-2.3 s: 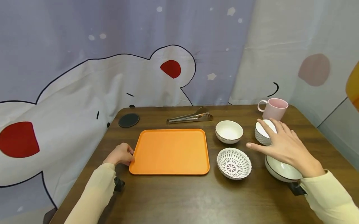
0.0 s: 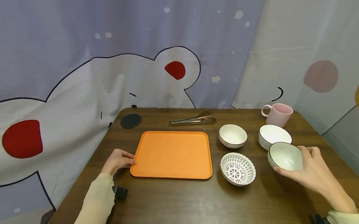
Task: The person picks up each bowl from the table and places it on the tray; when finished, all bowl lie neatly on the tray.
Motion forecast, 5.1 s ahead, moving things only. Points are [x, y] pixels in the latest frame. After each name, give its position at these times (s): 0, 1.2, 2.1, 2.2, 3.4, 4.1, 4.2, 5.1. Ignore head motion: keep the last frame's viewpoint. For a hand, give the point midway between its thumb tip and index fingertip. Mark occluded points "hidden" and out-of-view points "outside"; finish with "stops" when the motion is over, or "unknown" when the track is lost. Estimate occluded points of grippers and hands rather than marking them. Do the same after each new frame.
pale green bowl with dark rim: [286, 158] [257, 146] [236, 140] [235, 140] [213, 136] [198, 135] [196, 135] [176, 135]
right hand: [282, 158] [253, 145] [234, 140] [233, 139] [211, 135] [197, 134] [195, 134] [175, 134]

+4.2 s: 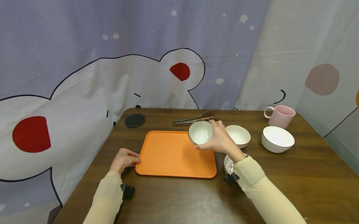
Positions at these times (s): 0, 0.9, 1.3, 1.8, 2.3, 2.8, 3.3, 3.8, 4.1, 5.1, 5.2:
pale green bowl with dark rim: [201, 134] [181, 134] [174, 134] [167, 134] [165, 136] stops
right hand: [200, 133] [181, 134] [174, 132] [168, 132] [165, 133] [171, 123] [177, 122] [187, 123] [198, 121] [226, 122] [229, 123]

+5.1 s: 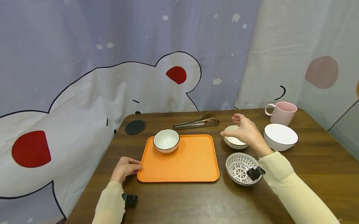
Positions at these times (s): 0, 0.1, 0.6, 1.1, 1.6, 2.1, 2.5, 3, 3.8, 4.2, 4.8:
white textured bowl with dark rim: [280, 137] [280, 137] [280, 137] [280, 137] [279, 137] [279, 137] [280, 133] [272, 130] [257, 127] [244, 126] [225, 129]
right hand: [225, 123] [228, 123] [249, 126] [272, 130] [279, 135] [277, 134] [278, 131] [270, 128] [255, 124] [241, 124] [224, 127]

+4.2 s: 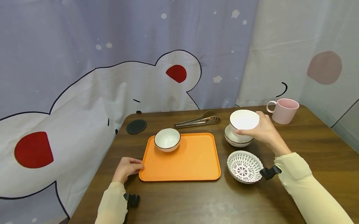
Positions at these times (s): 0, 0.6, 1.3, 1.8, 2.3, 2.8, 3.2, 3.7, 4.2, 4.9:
white textured bowl with dark rim: [245, 124] [226, 127] [212, 128] [203, 130] [199, 133] [197, 137] stops
right hand: [242, 122] [225, 125] [211, 126] [203, 126] [199, 129] [196, 133] [197, 133] [202, 128] [208, 135] [221, 150]

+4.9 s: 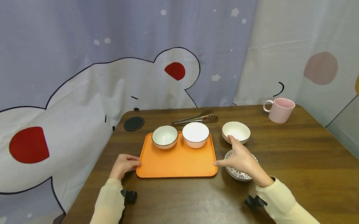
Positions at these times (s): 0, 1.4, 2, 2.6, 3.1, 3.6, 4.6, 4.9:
black-and-white patterned bowl: [242, 165] [241, 165] [240, 165] [240, 164] [238, 160] [233, 157] [214, 154] [209, 154]
right hand: [218, 148] [241, 164] [239, 164] [237, 164] [235, 160] [231, 156] [213, 153] [208, 154]

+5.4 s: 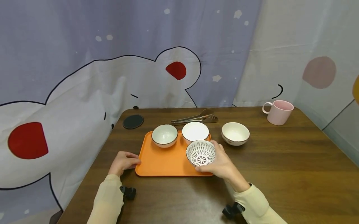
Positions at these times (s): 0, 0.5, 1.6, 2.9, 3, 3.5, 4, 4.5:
black-and-white patterned bowl: [201, 154] [192, 156] [171, 158] [163, 160] stops
right hand: [200, 154] [191, 155] [171, 157] [165, 157] [167, 155] [175, 156] [185, 154] [194, 151]

